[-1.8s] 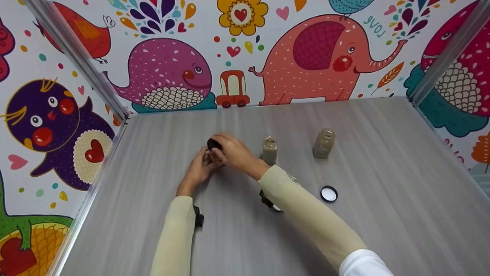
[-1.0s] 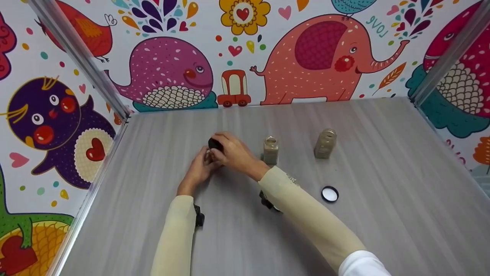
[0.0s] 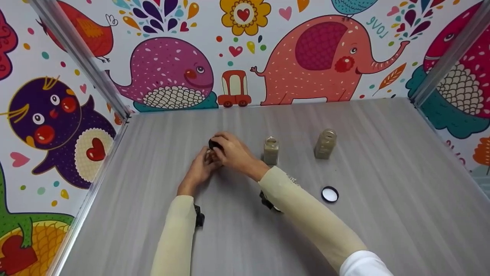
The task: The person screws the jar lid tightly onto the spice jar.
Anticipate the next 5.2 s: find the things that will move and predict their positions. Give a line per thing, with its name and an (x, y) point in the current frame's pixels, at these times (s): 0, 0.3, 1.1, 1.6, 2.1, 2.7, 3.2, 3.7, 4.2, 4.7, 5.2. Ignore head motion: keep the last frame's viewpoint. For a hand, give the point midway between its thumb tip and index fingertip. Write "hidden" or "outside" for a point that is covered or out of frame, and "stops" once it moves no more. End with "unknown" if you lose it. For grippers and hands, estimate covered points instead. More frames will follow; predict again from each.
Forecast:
left hand: (220, 158) (220, 157) (220, 157) (221, 157) (219, 157) (219, 156) (220, 157) (220, 157) (220, 157) (212, 164) (220, 176)
right hand: (212, 147) (212, 147) (213, 146) (213, 146) (212, 147) (212, 148) (212, 148) (212, 147) (213, 146) (216, 152) (230, 170)

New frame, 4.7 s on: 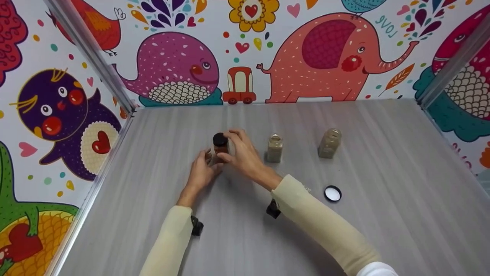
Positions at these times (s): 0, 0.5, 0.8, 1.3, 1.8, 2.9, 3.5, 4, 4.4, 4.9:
black jar lid: (282, 203) (282, 203) (282, 203) (282, 203) (282, 203) (282, 203) (282, 203) (283, 201) (283, 199) (284, 184)
left hand: (215, 160) (223, 172) (237, 173) (251, 176) (262, 170) (272, 154) (274, 149) stops
right hand: (220, 148) (233, 166) (243, 174) (260, 191) (276, 198) (283, 203) (283, 204) (282, 205) (282, 203) (284, 187)

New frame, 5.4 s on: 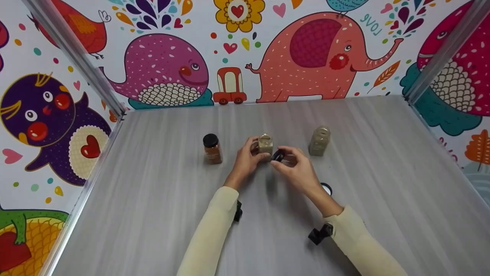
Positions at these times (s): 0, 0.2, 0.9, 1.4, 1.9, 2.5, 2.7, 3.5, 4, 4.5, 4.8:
black jar lid: (278, 156) (277, 149) (270, 131) (268, 132) (265, 135) stops
right hand: (275, 159) (273, 151) (268, 133) (266, 135) (264, 139) stops

